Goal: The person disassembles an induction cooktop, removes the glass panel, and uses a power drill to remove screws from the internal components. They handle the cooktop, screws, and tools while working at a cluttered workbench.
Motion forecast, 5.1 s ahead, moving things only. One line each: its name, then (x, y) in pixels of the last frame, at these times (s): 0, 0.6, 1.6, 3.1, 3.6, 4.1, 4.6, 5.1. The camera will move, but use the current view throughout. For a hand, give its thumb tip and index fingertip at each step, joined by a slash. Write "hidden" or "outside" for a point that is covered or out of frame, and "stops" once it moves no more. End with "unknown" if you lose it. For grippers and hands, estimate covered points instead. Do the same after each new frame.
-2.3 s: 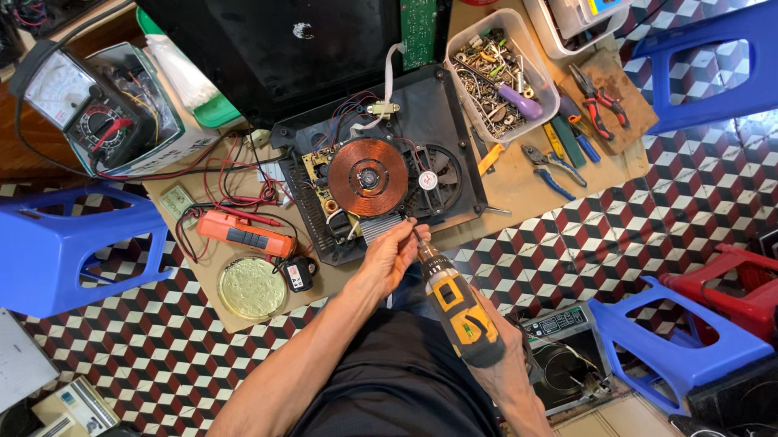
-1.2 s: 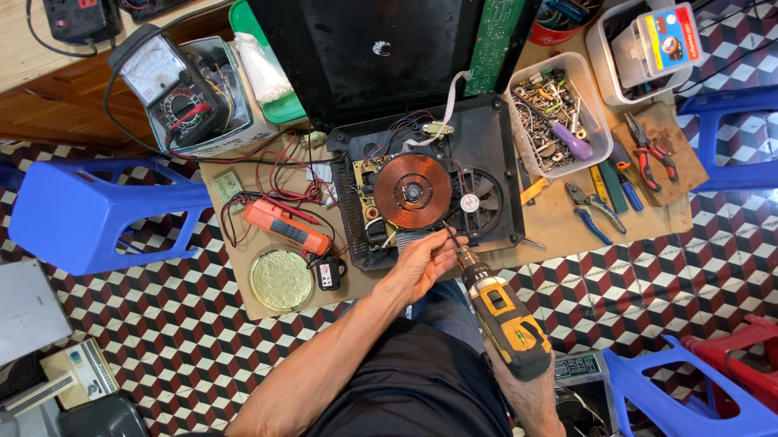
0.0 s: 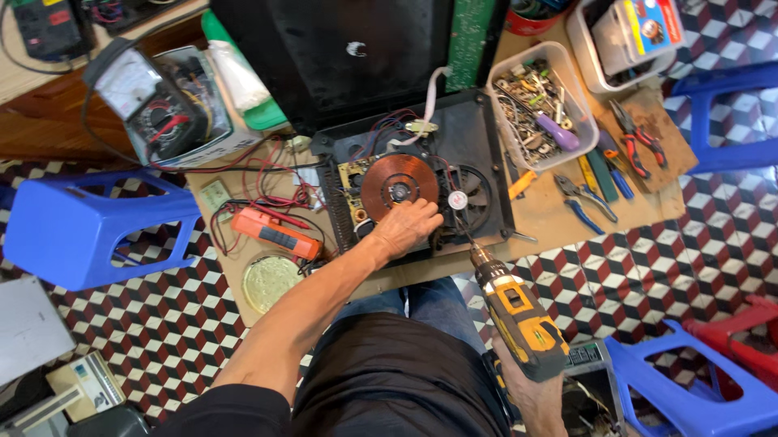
yellow and black cordless drill: (523, 320) (517, 315) (518, 303) (512, 296) (512, 293) (519, 306) (491, 281) (434, 233)
left hand: (427, 226)/(433, 222) (343, 189)/(349, 176) (358, 186)/(360, 188) (354, 210)/(357, 191) (356, 212)/(356, 192) (359, 212)/(361, 190) (359, 213)/(357, 189) (355, 212)/(354, 188)
right hand: (493, 335)/(496, 323) (494, 336)/(487, 327) (488, 320)/(496, 303) (483, 313)/(493, 293) (482, 312)/(491, 294) (487, 319)/(493, 304) (466, 302)/(468, 289) (415, 261)/(419, 259)

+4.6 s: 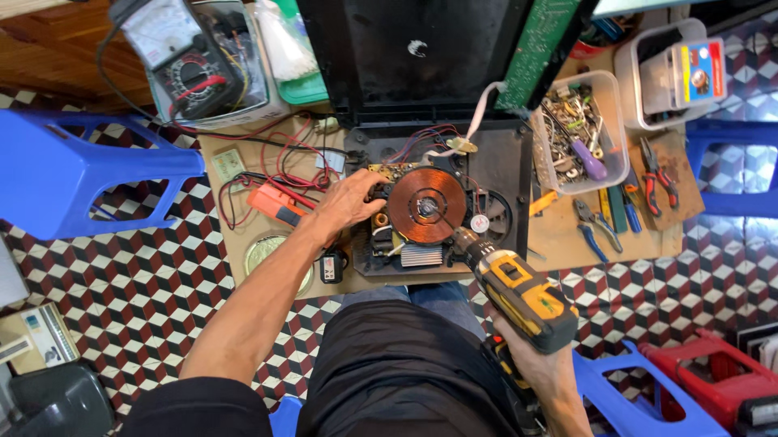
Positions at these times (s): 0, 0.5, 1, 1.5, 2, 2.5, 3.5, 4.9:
yellow and black cordless drill: (523, 295) (475, 239) (466, 228) (454, 211) (415, 187) (414, 181) (444, 176) (458, 275)
left hand: (383, 204)/(384, 179) (379, 202)/(381, 177) (379, 201)/(380, 177) (380, 199)/(382, 177) (380, 198)/(381, 176) (383, 197)/(383, 175) (375, 178)/(368, 165) (292, 248)/(268, 240)
right hand: (495, 312)/(497, 299) (451, 265)/(453, 263) (446, 259)/(450, 249) (442, 244)/(450, 221) (420, 217)/(430, 199) (418, 212)/(431, 191) (440, 219)/(442, 191) (445, 309)/(445, 298)

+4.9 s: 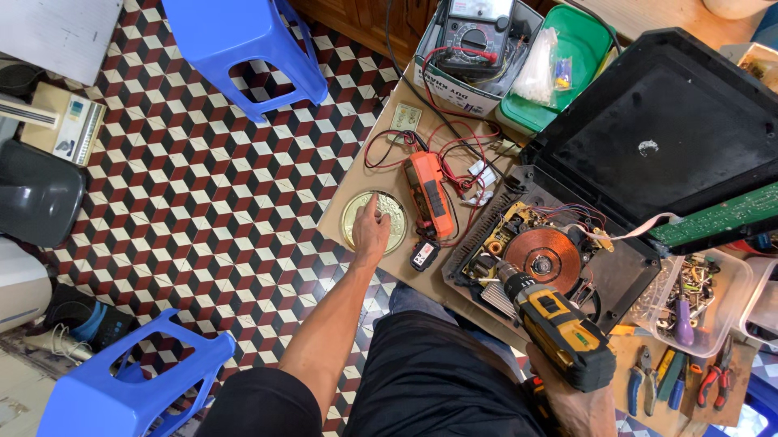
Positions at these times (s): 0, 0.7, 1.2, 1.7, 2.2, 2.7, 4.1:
yellow and black cordless drill: (563, 333) (562, 346) (593, 355) (594, 363) (622, 427) outside outside
left hand: (386, 216)/(374, 195) (382, 198)/(374, 196) (377, 200)/(368, 196) (367, 190)/(362, 190) (443, 238)/(445, 230) (526, 293)/(519, 304) (532, 302)/(524, 315)
right hand: (530, 351)/(533, 342) (533, 362)/(538, 347) (553, 367)/(566, 340) (554, 372)/(563, 349) (577, 420)/(587, 410) (555, 435)/(568, 423) outside/(553, 436)

